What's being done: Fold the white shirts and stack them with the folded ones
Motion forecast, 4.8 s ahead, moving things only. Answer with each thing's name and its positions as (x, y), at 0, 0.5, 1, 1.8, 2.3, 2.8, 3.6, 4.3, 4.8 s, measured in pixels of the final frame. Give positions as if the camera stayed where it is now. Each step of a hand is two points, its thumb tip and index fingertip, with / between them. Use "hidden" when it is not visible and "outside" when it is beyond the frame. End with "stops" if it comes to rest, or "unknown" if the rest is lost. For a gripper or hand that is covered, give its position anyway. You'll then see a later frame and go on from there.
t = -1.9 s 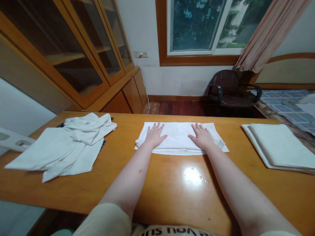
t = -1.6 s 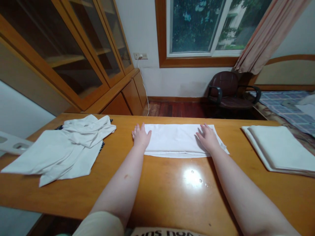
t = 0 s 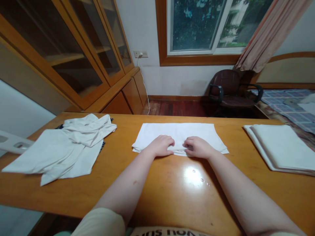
white shirt: (179, 137) (180, 137) (181, 141) (181, 148) (180, 137) (180, 139) (180, 146) (175, 136) (176, 135)
left hand: (173, 154)/(174, 146) (174, 145)/(172, 145) (174, 154)/(173, 150) (170, 163)/(172, 163) (172, 149)/(171, 146) (172, 153)/(173, 154) (177, 167)/(179, 161) (173, 145)/(172, 146) (175, 141)/(175, 140)
right hand: (187, 151)/(184, 148) (187, 143)/(188, 145) (189, 154)/(189, 155) (190, 164)/(188, 164) (186, 150)/(185, 146) (191, 150)/(190, 151) (194, 157)/(193, 157) (177, 167)/(171, 156) (176, 158)/(176, 143)

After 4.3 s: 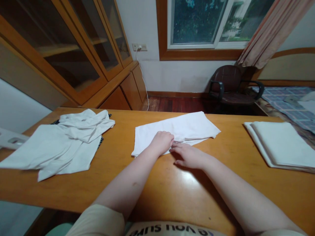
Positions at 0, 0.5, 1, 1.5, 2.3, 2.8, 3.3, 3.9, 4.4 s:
left hand: (173, 141)/(171, 142) (174, 138)/(175, 137) (177, 149)/(178, 146) (175, 151)/(178, 148) (174, 149)/(181, 149) (177, 142)/(178, 136) (179, 157)/(178, 136) (176, 159)/(177, 139) (182, 148)/(178, 139)
right hand: (176, 163)/(170, 152) (175, 154)/(175, 140) (177, 154)/(181, 150) (199, 126)/(199, 131) (214, 127)/(215, 125) (216, 130)/(217, 128) (193, 130)/(194, 122) (169, 134)/(170, 125) (195, 126)/(200, 119)

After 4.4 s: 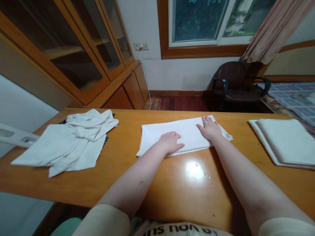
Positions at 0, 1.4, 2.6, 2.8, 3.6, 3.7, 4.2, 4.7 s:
white shirt: (181, 136) (180, 137) (174, 139) (173, 145) (175, 150) (177, 150) (181, 149) (182, 142)
left hand: (184, 147)/(180, 137) (155, 135)/(145, 128) (153, 155)/(139, 148) (152, 171)/(142, 166) (139, 181)/(154, 172) (145, 175)/(158, 173) (161, 163)/(165, 165) (169, 148)/(171, 147)
right hand: (197, 125)/(203, 118) (197, 125)/(202, 118) (175, 167)/(170, 151) (180, 200)/(167, 175) (190, 174)/(186, 180) (194, 172)/(189, 178) (204, 201)/(186, 170) (198, 161)/(192, 156)

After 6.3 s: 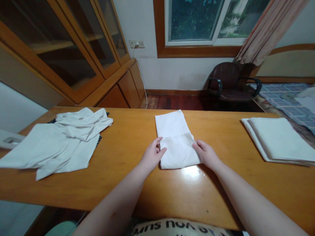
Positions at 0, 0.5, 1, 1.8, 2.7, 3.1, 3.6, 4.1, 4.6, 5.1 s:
left hand: (166, 148)/(162, 139) (167, 143)/(166, 140) (163, 140)/(162, 141) (161, 141)/(162, 141) (161, 141)/(160, 140) (166, 158)/(160, 148) (163, 162)/(154, 146) (188, 159)/(186, 141) (177, 151)/(170, 136) (157, 143)/(164, 144)
right hand: (193, 144)/(193, 149) (188, 136)/(189, 134) (190, 134)/(191, 135) (191, 134)/(191, 136) (176, 148)/(174, 136) (176, 148)/(174, 136) (175, 148)/(174, 135) (178, 146)/(175, 135) (184, 142)/(182, 131) unknown

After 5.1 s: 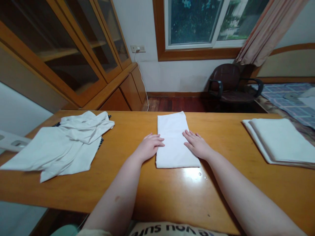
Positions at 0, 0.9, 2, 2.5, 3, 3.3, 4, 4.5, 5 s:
white shirt: (175, 140) (175, 137) (176, 133) (174, 137) stops
left hand: (158, 145)/(165, 146) (160, 144)/(165, 141) (164, 138)/(161, 135) (161, 137)/(157, 132) (170, 142)/(168, 131) (169, 142)/(169, 132) (168, 142)/(165, 131) (167, 142)/(165, 131) (183, 139)/(179, 128)

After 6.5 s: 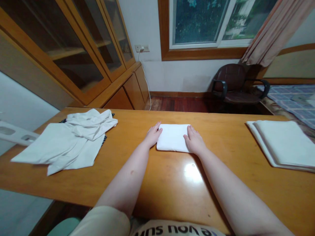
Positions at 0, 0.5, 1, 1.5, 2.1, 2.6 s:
left hand: (162, 129)/(162, 122) (170, 144)/(172, 135) (171, 147)/(176, 139) (156, 135)/(157, 125) (165, 135)/(162, 135) (166, 135)/(168, 131)
right hand: (185, 135)/(189, 126) (179, 139)/(177, 132) (178, 146)/(176, 136) (172, 147)/(179, 149) (184, 132)/(184, 131) (183, 130)/(178, 132)

